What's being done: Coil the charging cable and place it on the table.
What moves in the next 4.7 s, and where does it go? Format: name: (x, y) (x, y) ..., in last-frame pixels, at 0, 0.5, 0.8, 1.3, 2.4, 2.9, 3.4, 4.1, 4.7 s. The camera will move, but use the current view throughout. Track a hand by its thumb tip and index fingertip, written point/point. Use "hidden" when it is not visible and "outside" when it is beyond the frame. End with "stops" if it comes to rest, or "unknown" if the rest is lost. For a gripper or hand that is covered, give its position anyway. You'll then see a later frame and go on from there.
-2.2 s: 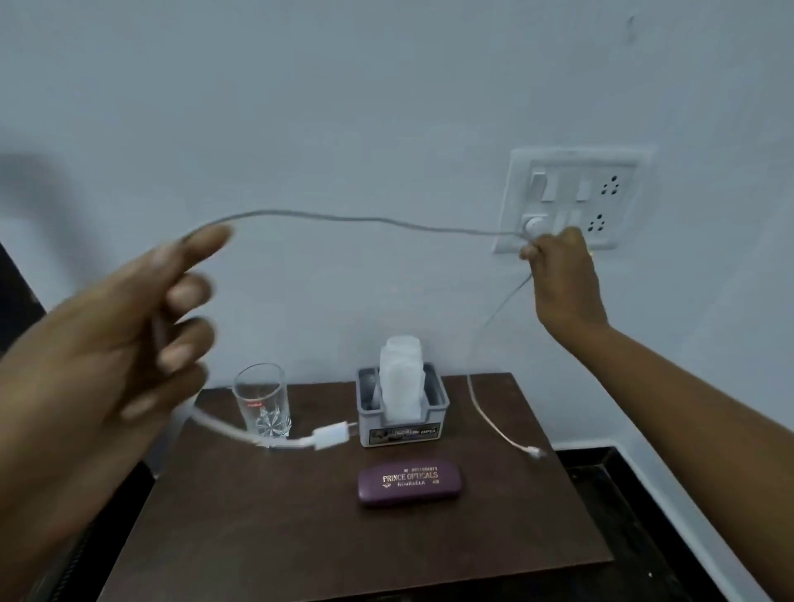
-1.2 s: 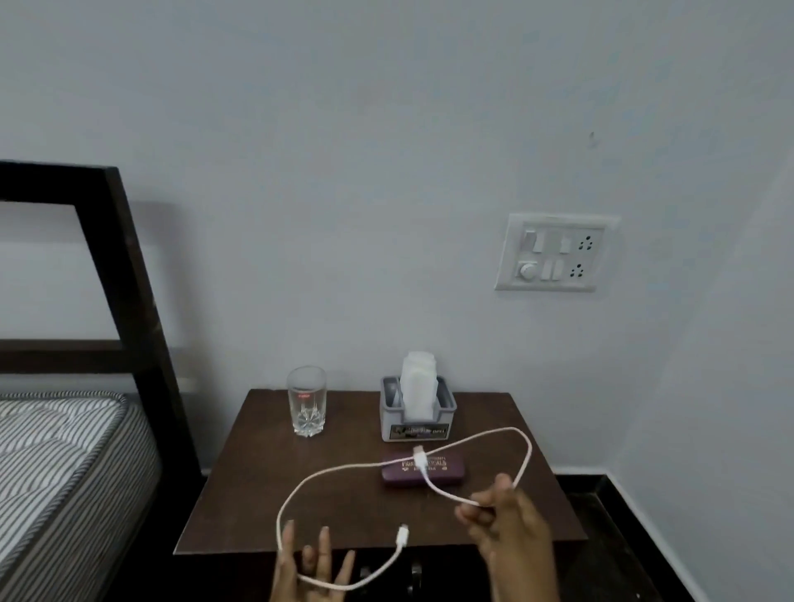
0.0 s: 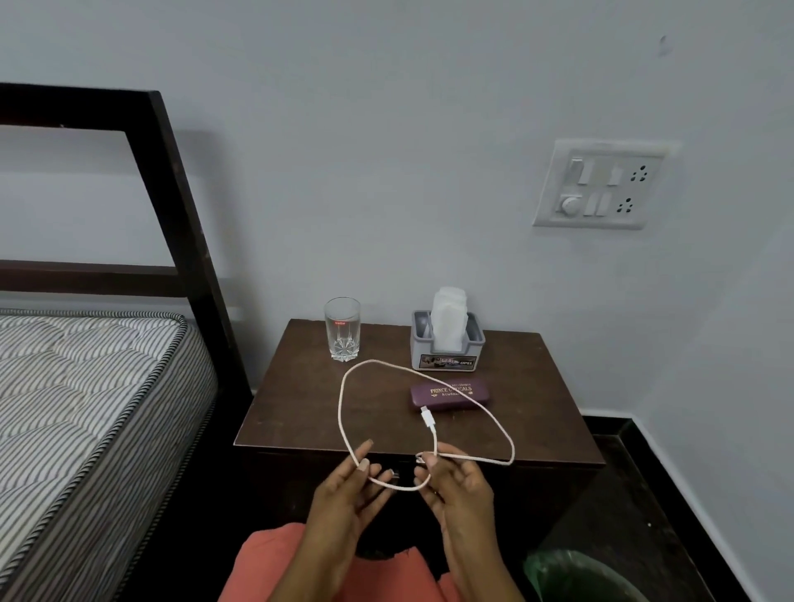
white charging cable: (416, 422) (427, 466) (437, 476) (422, 493) (389, 446) (432, 411) (411, 462) (414, 476) (405, 454)
left hand: (369, 465)/(375, 442) (379, 462)/(385, 440) (394, 489)/(402, 454) (394, 485)/(409, 462) (366, 423)/(382, 405) (379, 454)/(422, 487) (361, 446)/(380, 429) (416, 477)/(427, 461) (405, 474)/(408, 487)
right hand: (425, 463)/(429, 450) (422, 467)/(404, 463) (420, 463)/(413, 446) (409, 476)/(405, 460) (411, 443)/(401, 427) (464, 402)/(463, 389) (439, 441)/(436, 432) (436, 443)/(430, 434) (400, 463)/(391, 421)

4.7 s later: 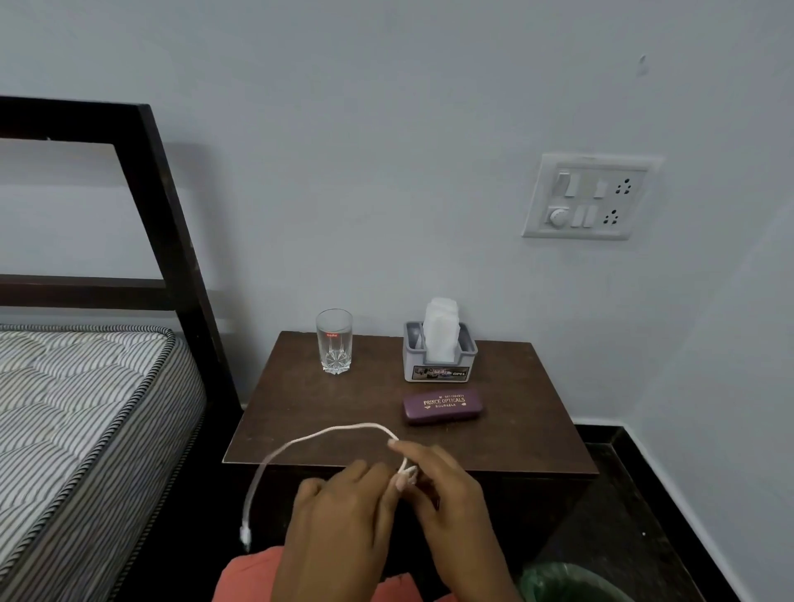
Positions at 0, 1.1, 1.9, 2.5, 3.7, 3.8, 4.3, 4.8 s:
white charging cable: (399, 469) (412, 424) (389, 475) (404, 487) (398, 499) (400, 499) (429, 430) (414, 421)
left hand: (399, 490)/(402, 503) (354, 454)/(375, 486) (337, 435)/(351, 409) (369, 468)/(405, 468) (394, 474)/(407, 484) (393, 473)/(406, 480) (369, 438)/(369, 464) (378, 423)/(360, 402)
right hand: (394, 478)/(384, 435) (431, 434)/(442, 410) (411, 468)/(409, 455) (428, 465)/(418, 453) (407, 474)/(399, 465) (408, 478)/(406, 453) (448, 434)/(455, 424) (420, 444)/(423, 442)

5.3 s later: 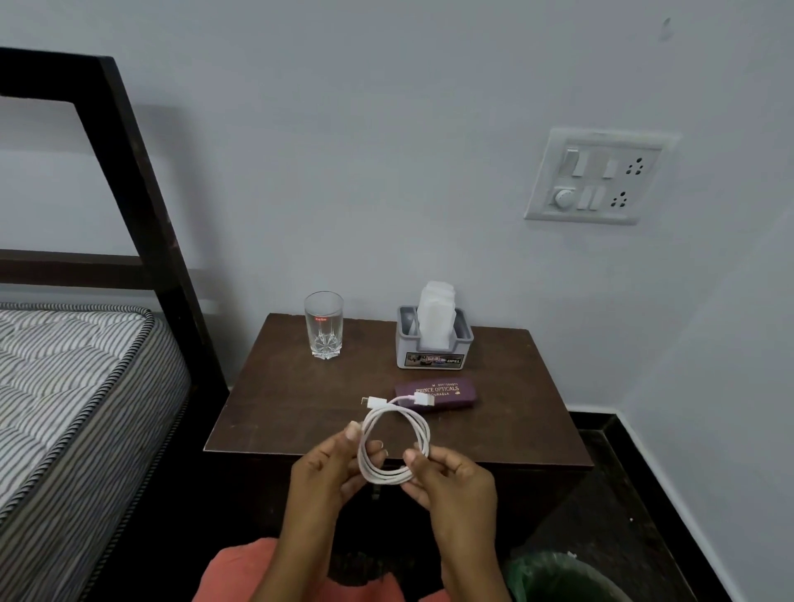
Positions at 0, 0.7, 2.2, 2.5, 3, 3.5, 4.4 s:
white charging cable: (395, 442) (388, 470) (402, 481) (402, 488) (393, 499) (395, 520) (406, 515)
left hand: (355, 426)/(378, 426) (373, 451)/(380, 464) (393, 467)/(405, 473) (389, 476)/(401, 499) (381, 478)/(386, 505) (390, 458)/(401, 502) (391, 495)/(378, 471)
right hand: (407, 454)/(411, 452) (407, 462)/(406, 456) (422, 448)/(421, 440) (420, 454)/(410, 452) (407, 465)/(390, 469) (396, 459)/(389, 470) (407, 452)/(404, 467)

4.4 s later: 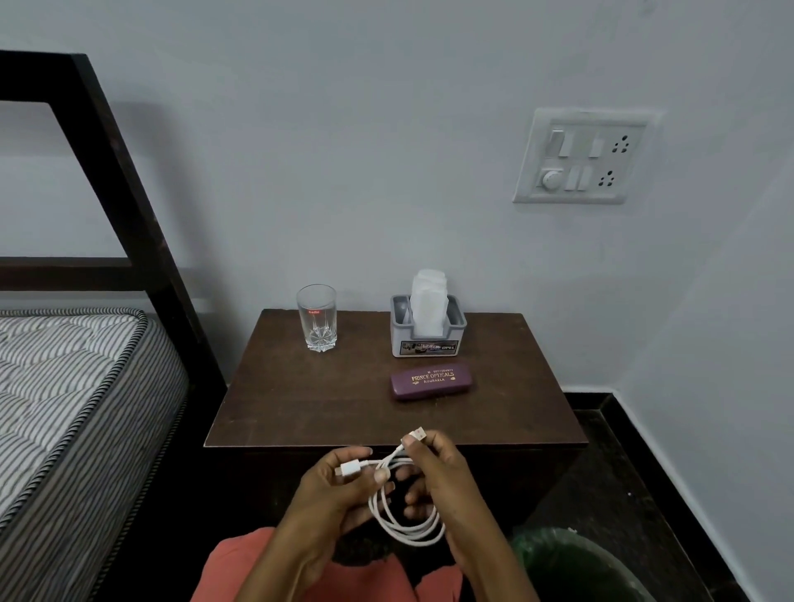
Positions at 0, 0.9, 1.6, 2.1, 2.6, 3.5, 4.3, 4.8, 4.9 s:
white charging cable: (403, 496) (412, 464) (396, 463) (392, 466) (393, 470) (385, 455) (399, 473) stops
left hand: (388, 478)/(375, 456) (371, 439)/(390, 434) (390, 471)/(397, 467) (372, 446)/(391, 455) (380, 473)/(385, 458) (373, 461)/(375, 433) (380, 461)/(392, 439) (381, 467)/(389, 441) (384, 467)/(391, 439)
right hand: (403, 436)/(400, 451) (438, 418)/(433, 426) (416, 421)/(408, 425) (404, 433)/(398, 427) (404, 437)/(401, 428) (406, 438)/(404, 433) (404, 437)/(399, 433) (402, 437)/(390, 438) (400, 437)/(388, 435)

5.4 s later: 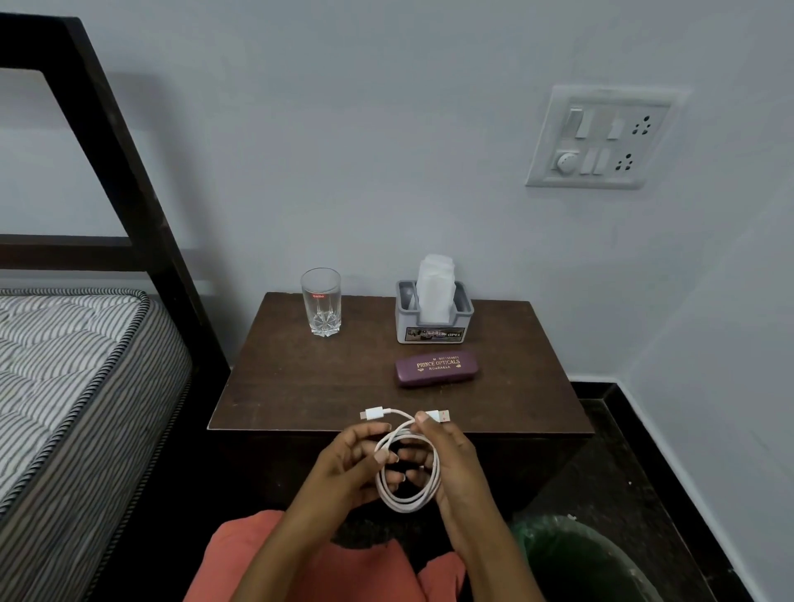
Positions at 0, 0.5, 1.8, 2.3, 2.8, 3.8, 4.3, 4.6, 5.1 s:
white charging cable: (407, 465) (407, 465) (398, 463) (399, 469) (399, 473) (394, 467) (395, 477) (399, 464) (387, 468)
left hand: (388, 456)/(395, 431) (394, 454)/(392, 409) (376, 442)/(384, 415) (382, 453)/(390, 421) (383, 451)/(392, 425) (377, 443)/(384, 418) (361, 436)/(366, 440) (383, 453)/(387, 465) (374, 452)/(383, 442)
right hand: (414, 416)/(404, 426) (411, 417)/(397, 418) (416, 426)/(415, 419) (424, 424)/(420, 420) (430, 421)/(429, 418) (409, 428)/(402, 426) (394, 445)/(388, 436) (410, 426)/(403, 416) (398, 432)/(391, 425)

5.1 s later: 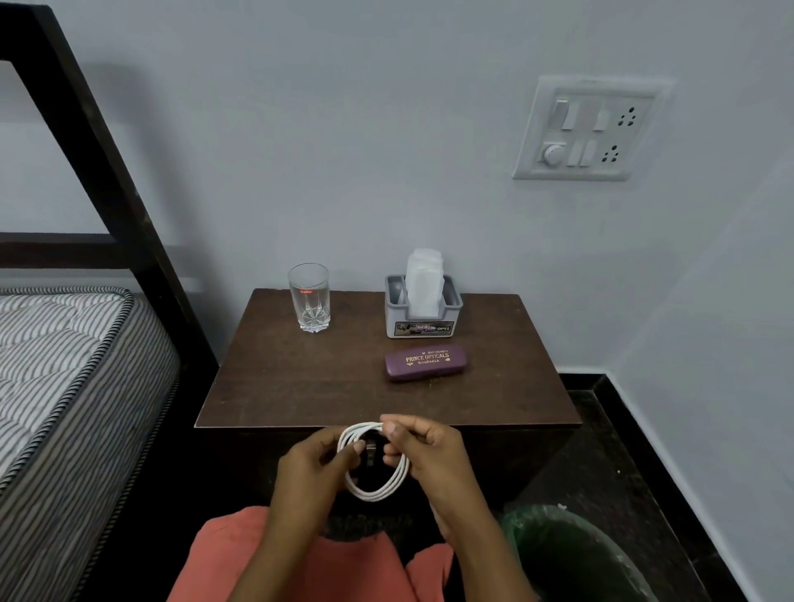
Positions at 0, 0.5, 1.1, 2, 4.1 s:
white charging cable: (373, 462) (366, 462) (340, 405) (316, 354) (320, 349)
left hand: (361, 446)/(370, 437) (352, 444)/(357, 431) (318, 401)/(325, 390) (306, 351)/(301, 346) (338, 423)/(312, 381)
right hand: (385, 426)/(378, 420) (377, 431)/(372, 425) (367, 397)/(364, 388) (333, 357)/(340, 354) (377, 403)/(407, 365)

